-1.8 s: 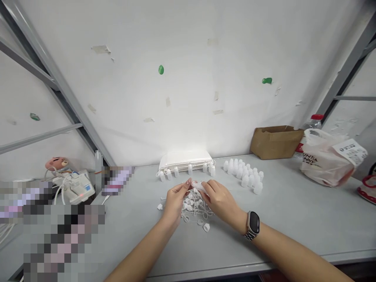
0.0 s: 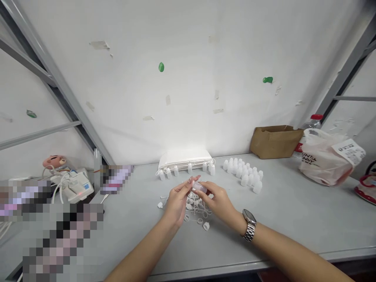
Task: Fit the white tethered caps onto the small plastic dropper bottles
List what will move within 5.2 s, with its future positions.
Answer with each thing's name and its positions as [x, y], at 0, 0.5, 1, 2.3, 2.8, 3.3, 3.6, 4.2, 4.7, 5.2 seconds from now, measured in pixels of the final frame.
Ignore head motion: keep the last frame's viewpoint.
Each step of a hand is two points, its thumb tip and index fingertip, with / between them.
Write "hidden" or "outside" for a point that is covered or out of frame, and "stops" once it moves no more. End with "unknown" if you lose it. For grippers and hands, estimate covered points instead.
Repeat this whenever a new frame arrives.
right hand: [197, 191]/[195, 189] [200, 195]/[196, 184] [196, 191]/[200, 201] [200, 188]/[205, 197] [195, 190]/[196, 190] [198, 187]/[195, 189] [198, 187]/[199, 193] [197, 189]/[194, 188] [200, 185]/[200, 190] [199, 184]/[197, 199]

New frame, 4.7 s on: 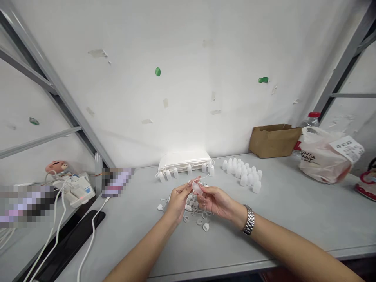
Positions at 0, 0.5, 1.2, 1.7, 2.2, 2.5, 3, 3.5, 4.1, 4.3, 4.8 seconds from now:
small translucent dropper bottle: [197, 189] [196, 190] [196, 182] [200, 180] [198, 182] [198, 183] stops
white ring tether with tip cover: [193, 184] [192, 184] [192, 179] [197, 177] [195, 179] [199, 176] [197, 177] stops
white needle-tip cap: hidden hidden hidden hidden [191, 192] [191, 187] [190, 186] stops
left hand: [193, 182]/[199, 180] [191, 180]/[196, 180] [181, 173]/[194, 174] [191, 196]/[190, 193] [191, 195]/[193, 193] [191, 188]/[191, 187] [188, 188]/[190, 181] [192, 187]/[192, 182] [188, 181]/[191, 182] stops
right hand: [199, 186]/[199, 190] [198, 185]/[196, 199] [199, 185]/[198, 194] [201, 180]/[201, 189] [199, 182]/[201, 193] [199, 184]/[199, 188] [198, 187]/[197, 188] [199, 186]/[196, 187] [199, 186]/[196, 183] stops

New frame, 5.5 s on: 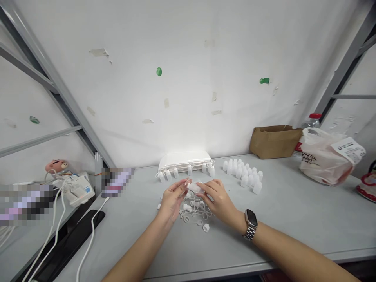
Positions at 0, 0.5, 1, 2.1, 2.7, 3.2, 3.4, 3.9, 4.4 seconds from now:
small translucent dropper bottle: [196, 188] [197, 188] [197, 190] [196, 188] [202, 178] [203, 178] [201, 181] [198, 188] [198, 188]
white ring tether with tip cover: hidden hidden hidden hidden [197, 180] [195, 182] [191, 182] [190, 187] [190, 186]
white needle-tip cap: [190, 186] [192, 186] [191, 186] [191, 186] [197, 176] [198, 177] [197, 182] [194, 188] [194, 187]
left hand: [187, 183]/[186, 180] [191, 184]/[189, 178] [188, 182]/[187, 178] [188, 183]/[187, 180] [192, 183]/[200, 188] [189, 184]/[190, 182] [185, 179]/[188, 184] [186, 179]/[188, 188] [186, 179]/[188, 188]
right hand: [199, 193]/[195, 185] [201, 182]/[201, 192] [200, 184]/[197, 200] [199, 184]/[197, 196] [207, 176]/[204, 178] [209, 178]/[206, 177] [209, 182]/[205, 180] [205, 190]/[201, 186] [204, 191]/[201, 186]

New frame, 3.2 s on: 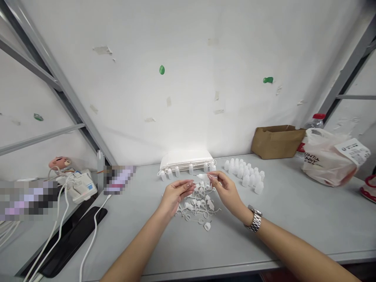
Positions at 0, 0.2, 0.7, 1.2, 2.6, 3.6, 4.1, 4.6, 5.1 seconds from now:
small translucent dropper bottle: [204, 177] [203, 180] [200, 187] [200, 186] [206, 177] [200, 186] [200, 187] [200, 188] [202, 182]
white needle-tip cap: [200, 176] [199, 180] [196, 186] [196, 186] [201, 175] [195, 186] [195, 186] [196, 188] [197, 181]
right hand: [211, 177]/[208, 176] [211, 181]/[207, 179] [207, 189]/[202, 185] [206, 190]/[202, 185] [215, 178]/[210, 176] [208, 189]/[204, 185] [206, 190]/[203, 186] [205, 187]/[202, 187] [209, 180]/[205, 181]

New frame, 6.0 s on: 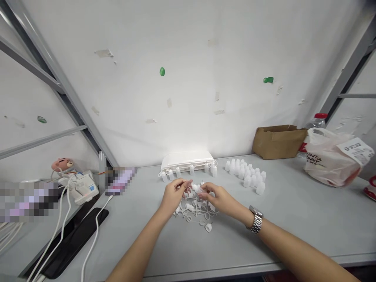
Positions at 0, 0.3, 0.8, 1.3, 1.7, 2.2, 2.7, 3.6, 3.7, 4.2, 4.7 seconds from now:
small translucent dropper bottle: [198, 190] [204, 170] [199, 171] stops
white needle-tip cap: [194, 186] [203, 166] [199, 168] stops
small translucent dropper bottle: hidden hidden hidden hidden hidden hidden [246, 181] [236, 186] [236, 186] [214, 170] [200, 185]
white ring tether with tip cover: hidden hidden hidden hidden hidden hidden hidden hidden hidden [189, 183] [179, 180]
left hand: [191, 180]/[191, 187] [180, 178]/[180, 177] [180, 181]/[181, 181] [198, 193]/[197, 181] [197, 200]/[200, 188] [198, 210]/[199, 195] [211, 236]/[215, 219] [203, 216]/[208, 222] [203, 214]/[208, 221] [190, 180]/[188, 183] [181, 175]/[178, 179]
right hand: [200, 192]/[198, 194] [204, 174]/[206, 175] [199, 175]/[201, 175] [213, 183]/[209, 181] [203, 192]/[198, 189] [224, 185]/[219, 179] [247, 178]/[247, 177] [229, 186]/[230, 185] [226, 185]/[229, 185] [211, 170]/[209, 173] [201, 189]/[198, 193]

